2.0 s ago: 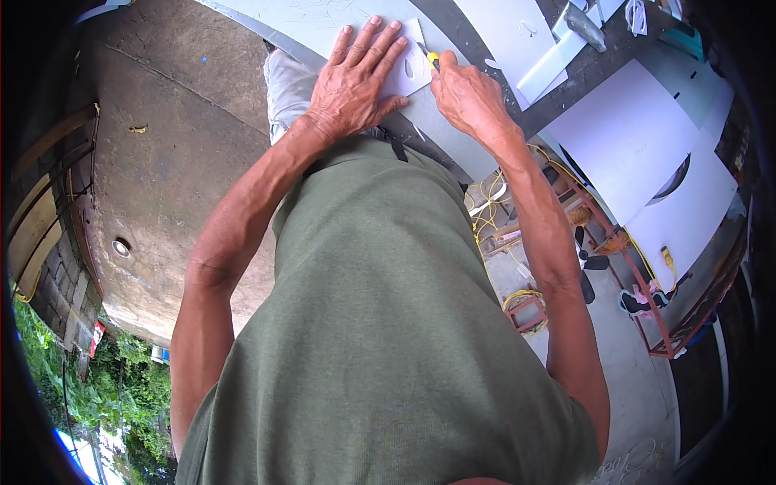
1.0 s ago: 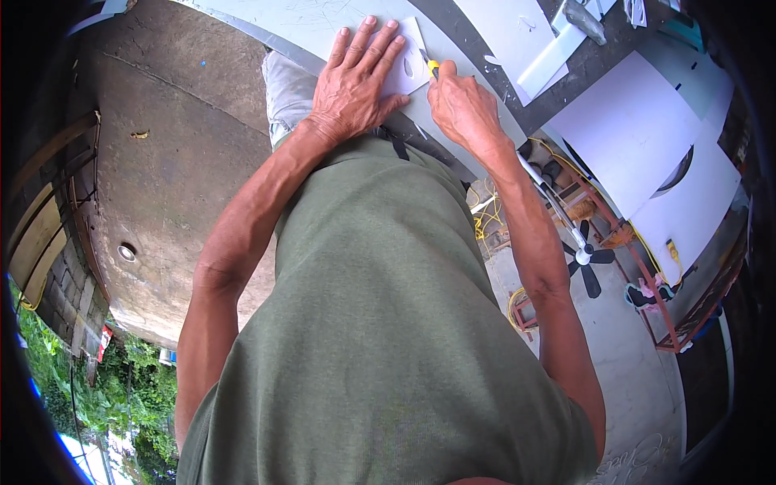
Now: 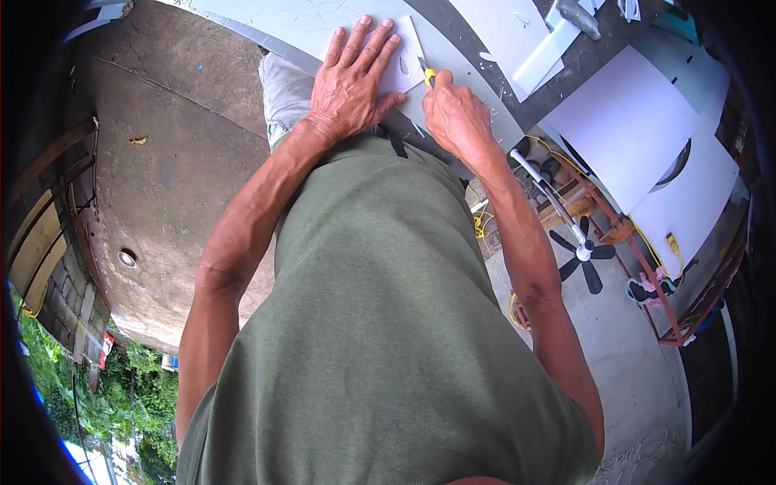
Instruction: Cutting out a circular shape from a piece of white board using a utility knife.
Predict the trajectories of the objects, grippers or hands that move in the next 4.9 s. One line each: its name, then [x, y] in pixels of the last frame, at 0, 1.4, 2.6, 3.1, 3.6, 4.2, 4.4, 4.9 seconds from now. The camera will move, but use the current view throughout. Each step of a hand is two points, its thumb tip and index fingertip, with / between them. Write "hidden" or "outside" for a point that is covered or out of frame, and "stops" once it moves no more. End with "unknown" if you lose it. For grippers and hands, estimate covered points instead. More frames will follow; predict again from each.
yellow and black utility knife: [443, 101] [453, 88] hidden [451, 105] [445, 111] [457, 107] [466, 89] [458, 96]
right hand: [427, 92]/[443, 93] [440, 82]/[452, 79] unknown

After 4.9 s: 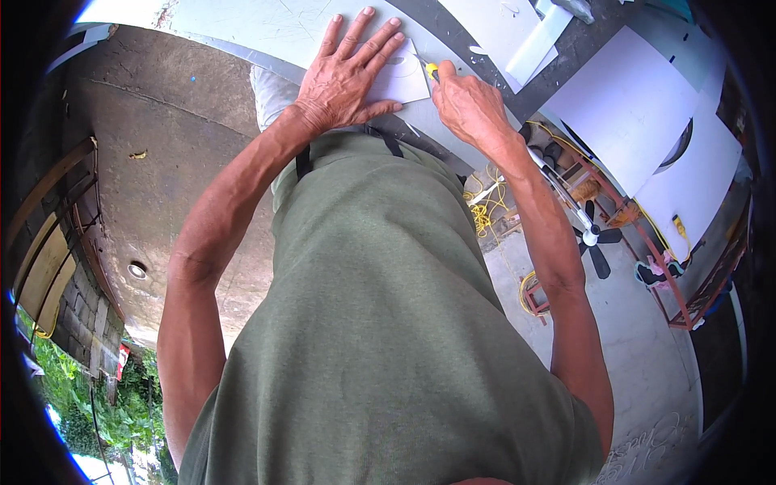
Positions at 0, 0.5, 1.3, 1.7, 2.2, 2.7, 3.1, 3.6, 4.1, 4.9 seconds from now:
small white board piece: [393, 73] [395, 73] [393, 73] [393, 73] [394, 74] [403, 79] [399, 79] [399, 80] [399, 81] [412, 86]
yellow and black utility knife: [451, 92] [449, 96] [446, 98] [444, 103] [440, 109] [459, 81] [451, 89] [447, 94] [441, 104] [452, 91]
left hand: [409, 111]/[411, 34] [407, 105]/[413, 35] [402, 101]/[412, 34] [403, 101]/[413, 35] [400, 100]/[407, 37] [403, 116]/[401, 48] [405, 130]/[404, 47] unknown
right hand: [435, 85]/[449, 84] [435, 90]/[448, 88] [435, 93]/[448, 94] [432, 94]/[446, 97] [425, 98]/[442, 101] [442, 77]/[455, 70] [432, 80]/[450, 80] [429, 85]/[445, 86] [424, 91]/[439, 93] [439, 84]/[449, 78]

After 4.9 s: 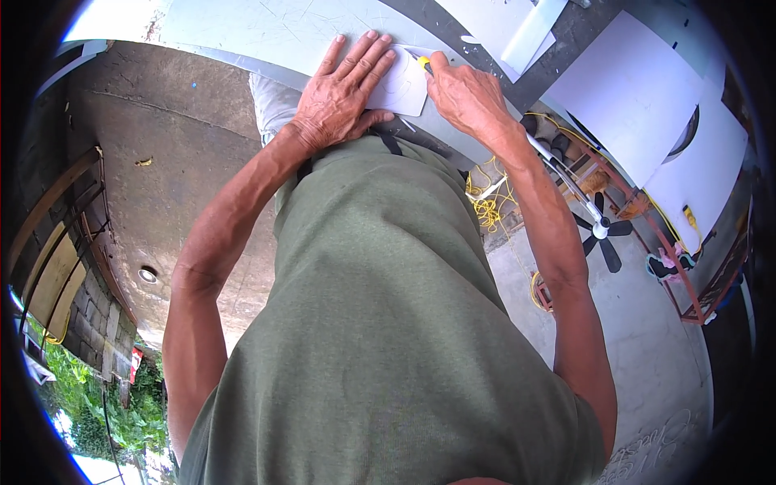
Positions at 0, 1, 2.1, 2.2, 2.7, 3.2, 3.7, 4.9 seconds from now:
yellow and black utility knife: [446, 84] [442, 90] [458, 86] [456, 89] [448, 99] [438, 104] stops
right hand: [432, 77]/[443, 70] [430, 85]/[442, 83] [443, 81]/[458, 75] [439, 83]/[454, 78] [431, 83]/[448, 81] [421, 91]/[438, 92] [420, 95]/[438, 100] [425, 96]/[438, 99]

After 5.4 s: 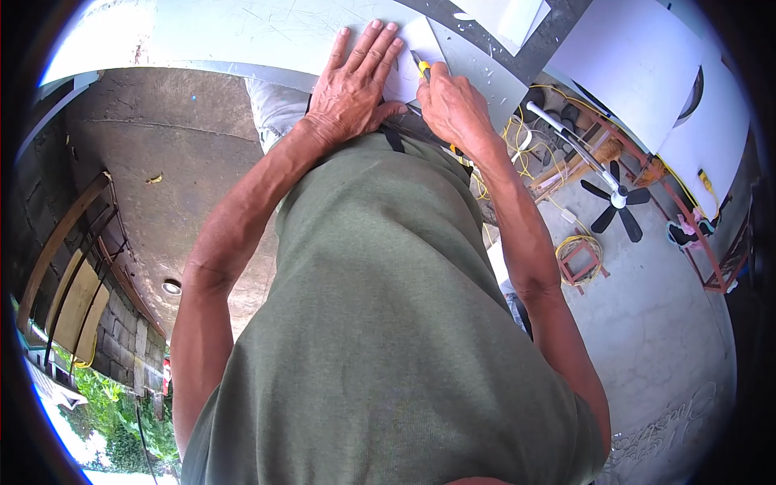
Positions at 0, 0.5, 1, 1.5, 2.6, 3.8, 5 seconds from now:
small white board piece: [411, 64] [410, 64] [413, 64] [402, 48] stops
yellow and black utility knife: [436, 96] [430, 101] [428, 105] [438, 71] [434, 78] [429, 91] [424, 100]
left hand: [408, 108]/[400, 41] [405, 105]/[401, 41] [403, 104]/[402, 39] [395, 86]/[404, 16] stops
right hand: [421, 82]/[437, 84] [416, 85]/[433, 88] [415, 87]/[430, 91] [420, 66]/[434, 59] [417, 70]/[434, 68] [414, 79]/[430, 78] [410, 90]/[427, 89]

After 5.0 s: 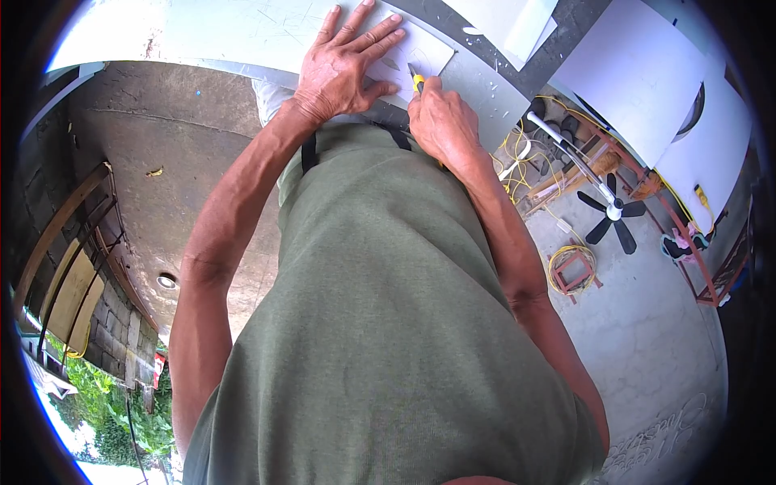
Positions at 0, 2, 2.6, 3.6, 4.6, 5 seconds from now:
small white board piece: [411, 58] [410, 60] [398, 45] [385, 38] [337, 47] [370, 28]
yellow and black utility knife: [428, 110] [431, 120] [431, 95] [431, 84] [381, 98] [421, 78]
left hand: [400, 91]/[412, 31] [397, 84]/[408, 29] [388, 73]/[385, 22] [362, 39]/[356, 34] [294, 34]/[303, 37] [318, 21]/[330, 14]
right hand: [415, 101]/[431, 99] [418, 99]/[427, 104] [417, 90]/[428, 88] [414, 66]/[425, 66] [363, 77]/[375, 73] [400, 53]/[410, 49]

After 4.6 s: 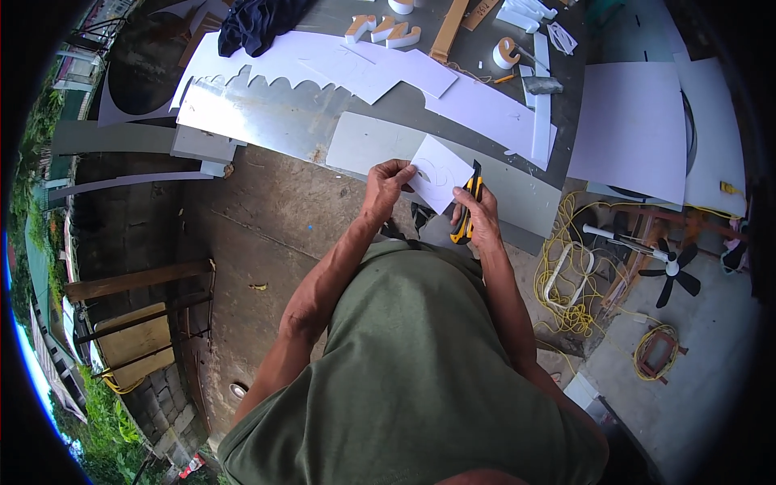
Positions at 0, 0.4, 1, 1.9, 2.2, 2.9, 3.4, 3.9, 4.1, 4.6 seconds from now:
small white board piece: [438, 173] [454, 160] [467, 165] [507, 178] [461, 170] [462, 175] [482, 163] [480, 160] [471, 171] [507, 182]
yellow and black utility knife: [467, 204] [488, 188] [503, 192] [523, 186] [512, 204] [515, 189] [524, 183] [518, 187] [522, 194] [551, 176]
left hand: [413, 165]/[416, 168] [426, 156]/[431, 153] [448, 177]/[446, 177] [485, 191]/[487, 182] [442, 165]/[439, 170] [462, 150]/[462, 142] [460, 160]/[451, 156] [460, 170]/[463, 165] [455, 169]/[450, 164] [479, 189]/[486, 181]
right hand: [455, 190]/[461, 189] [473, 173]/[478, 171] [490, 181]/[494, 178] [516, 170]/[509, 161] [501, 188]/[500, 187] [505, 180]/[505, 176] [509, 174]/[512, 166] [505, 180]/[503, 173] [511, 181]/[506, 180] [524, 186]/[532, 175]

